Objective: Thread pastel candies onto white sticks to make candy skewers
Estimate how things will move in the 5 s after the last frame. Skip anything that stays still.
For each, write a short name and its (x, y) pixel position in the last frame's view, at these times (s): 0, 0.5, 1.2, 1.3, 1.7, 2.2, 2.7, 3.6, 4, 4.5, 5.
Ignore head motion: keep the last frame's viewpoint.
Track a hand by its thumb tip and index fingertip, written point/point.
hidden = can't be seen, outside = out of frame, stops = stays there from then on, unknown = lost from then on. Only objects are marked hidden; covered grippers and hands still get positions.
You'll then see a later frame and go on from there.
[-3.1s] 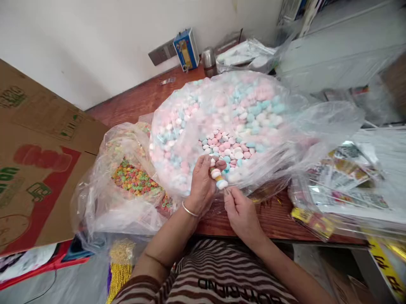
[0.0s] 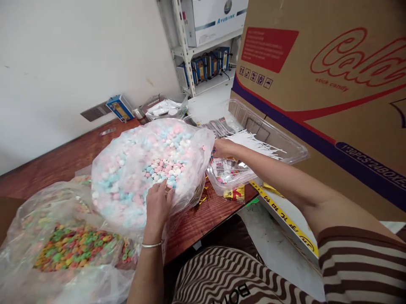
pastel candy skewer: (166, 182) (167, 191) stops
clear printed candy wrapper: hidden (224, 146) (165, 206) (165, 207) (161, 211) (133, 225) (117, 238) (137, 225) (148, 220) (147, 218) (131, 222)
left hand: (171, 189)/(168, 180) (228, 221)/(232, 201) (165, 202)/(165, 197) (161, 201)/(167, 197) (153, 205)/(159, 212) (116, 221)/(127, 229) (99, 235)/(112, 244) (132, 216)/(137, 228) (149, 213)/(153, 221) (145, 212)/(146, 220) (126, 216)/(126, 226)
right hand: (215, 154)/(212, 150) (220, 143)/(218, 146) (179, 201)/(190, 208) (178, 201)/(189, 208) (179, 195)/(181, 208) (169, 209)/(175, 216) (156, 219)/(159, 223) (150, 218)/(149, 213) (153, 221)/(156, 219) (159, 213)/(158, 211) (181, 204)/(184, 205)

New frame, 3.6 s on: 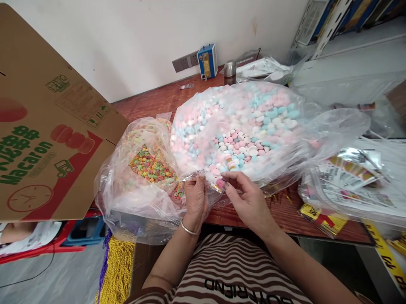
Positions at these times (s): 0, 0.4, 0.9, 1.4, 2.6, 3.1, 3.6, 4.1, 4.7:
pastel candy skewer: (231, 164) (231, 164) (231, 164) (232, 164) (228, 189) (229, 189) (229, 189) (219, 187) (222, 182)
clear printed candy wrapper: (207, 181) (216, 183) (214, 180) (195, 174) (201, 174) (201, 172) (202, 172) (203, 170) (204, 166)
left hand: (205, 171)/(201, 182) (220, 177)/(217, 186) (212, 173)/(208, 180) (194, 167)/(190, 175) (200, 168)/(195, 173) (203, 164)/(196, 170) (204, 166)/(198, 170) (204, 158)/(204, 159) (203, 157)/(210, 152)
right hand: (224, 183)/(221, 178) (224, 187)/(224, 186) (233, 183)/(231, 181) (242, 185)/(242, 187) (255, 218)/(239, 215) (251, 218)/(239, 207) (254, 214)/(247, 217) (239, 211)/(236, 207) (240, 200)/(235, 207)

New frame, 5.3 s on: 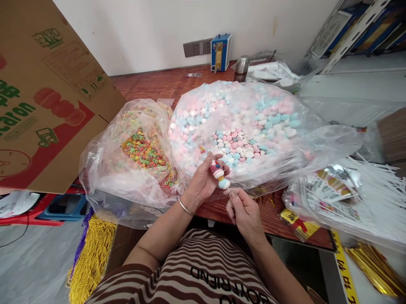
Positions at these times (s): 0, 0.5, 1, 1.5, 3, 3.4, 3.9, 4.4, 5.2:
clear printed candy wrapper: (210, 160) (206, 161) (208, 162) (212, 158) (218, 158) (216, 159) (217, 162) (216, 167) (220, 168)
left hand: (214, 151)/(220, 156) (202, 146)/(212, 154) (206, 149)/(214, 158) (218, 157)/(224, 166) (221, 156)/(231, 163) (217, 147)/(217, 145) (220, 144)/(221, 155) (222, 152)/(226, 151) (224, 151)/(225, 159)
right hand: (230, 192)/(222, 195) (228, 195)/(221, 204) (228, 193)/(229, 189) (231, 189)/(227, 198) (233, 191)/(228, 201) (230, 191)/(228, 186) (232, 196)/(227, 191) (236, 192)/(230, 203) (231, 192)/(230, 186)

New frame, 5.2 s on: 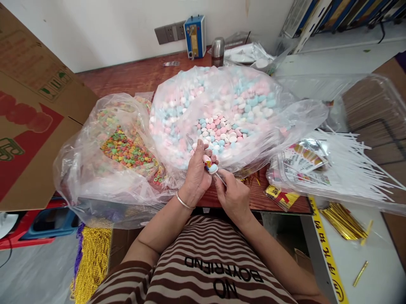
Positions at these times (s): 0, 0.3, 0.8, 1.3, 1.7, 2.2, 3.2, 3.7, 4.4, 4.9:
pastel candy skewer: (209, 162) (213, 159) (213, 162) (211, 165) (210, 161) (215, 158) (209, 150) (212, 152) (210, 154) (203, 158)
clear printed candy wrapper: (204, 156) (207, 153) (209, 158) (207, 160) (208, 158) (214, 155) (207, 146) (211, 148) (208, 152) (201, 154)
left hand: (205, 138)/(208, 147) (221, 156)/(212, 147) (215, 153)/(216, 140) (210, 141)/(218, 144) (214, 145)/(212, 140) (226, 158)/(223, 155) (220, 166)/(224, 166) (217, 169)/(223, 168) (213, 168)/(217, 176) (214, 172)/(217, 170)
right hand: (217, 177)/(216, 172) (225, 175)/(224, 173) (224, 175)/(220, 184) (222, 183)/(217, 188) (221, 180)/(218, 179) (223, 179)/(220, 174) (222, 180)/(220, 166) (222, 181)/(218, 180) (222, 176)/(218, 168) (216, 177)/(212, 181)

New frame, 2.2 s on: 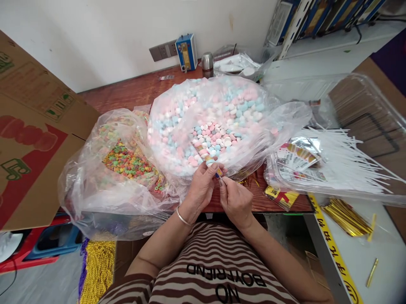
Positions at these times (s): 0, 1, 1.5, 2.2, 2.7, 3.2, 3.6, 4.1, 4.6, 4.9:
pastel candy skewer: (211, 163) (204, 156) (207, 157) (205, 160) (199, 164) (202, 166) (204, 171) (181, 175) (187, 179) (213, 187)
clear printed candy wrapper: (209, 160) (202, 152) (206, 154) (204, 157) (197, 160) (201, 163) (202, 167) (179, 171) (187, 176) (217, 186)
gold twist tie: hidden hidden hidden hidden hidden hidden hidden hidden (235, 185) (222, 193)
left hand: (219, 163)/(218, 159) (214, 171)/(219, 171) (212, 174)/(219, 172) (209, 173)/(215, 180) (210, 176)/(213, 174) (212, 177)/(209, 175) (215, 187)/(211, 187) (193, 187)/(188, 188) (189, 189)/(190, 190) (195, 191)/(201, 193)
right hand: (220, 182)/(217, 178) (219, 184)/(214, 170) (219, 184)/(216, 184) (219, 180)/(215, 173) (212, 181)/(210, 186) (211, 181)/(211, 188) (219, 194)/(218, 200) (229, 195)/(226, 195) (230, 193)/(228, 197) (223, 202)/(221, 206)

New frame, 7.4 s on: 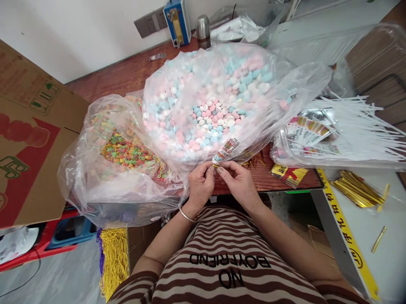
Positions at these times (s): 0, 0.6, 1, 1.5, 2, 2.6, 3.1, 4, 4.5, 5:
pastel candy skewer: (223, 155) (213, 183) (198, 182) (208, 183) (118, 240) hidden hidden hidden hidden hidden
clear printed candy wrapper: (225, 151) (210, 186) (196, 179) (208, 181) (118, 240) hidden hidden hidden hidden hidden
gold twist tie: (215, 166) (220, 171) (205, 204) hidden hidden hidden hidden hidden hidden hidden
left hand: (213, 166)/(218, 164) (211, 170)/(213, 160) (216, 176)/(218, 152) (206, 170)/(164, 140) (135, 234)/(122, 206) (185, 253)/(195, 226) (225, 223)/(237, 200) (223, 195)/(228, 183) (217, 164)/(219, 158) (212, 163)/(214, 153)
right hand: (217, 169)/(216, 168) (222, 173)/(225, 179) (215, 200)/(208, 203) (204, 191)/(209, 197) (155, 221)/(150, 218) (204, 202)/(203, 207) (295, 123)/(289, 116) (363, 123)/(341, 131) (224, 171)/(218, 170) (224, 169)/(220, 170)

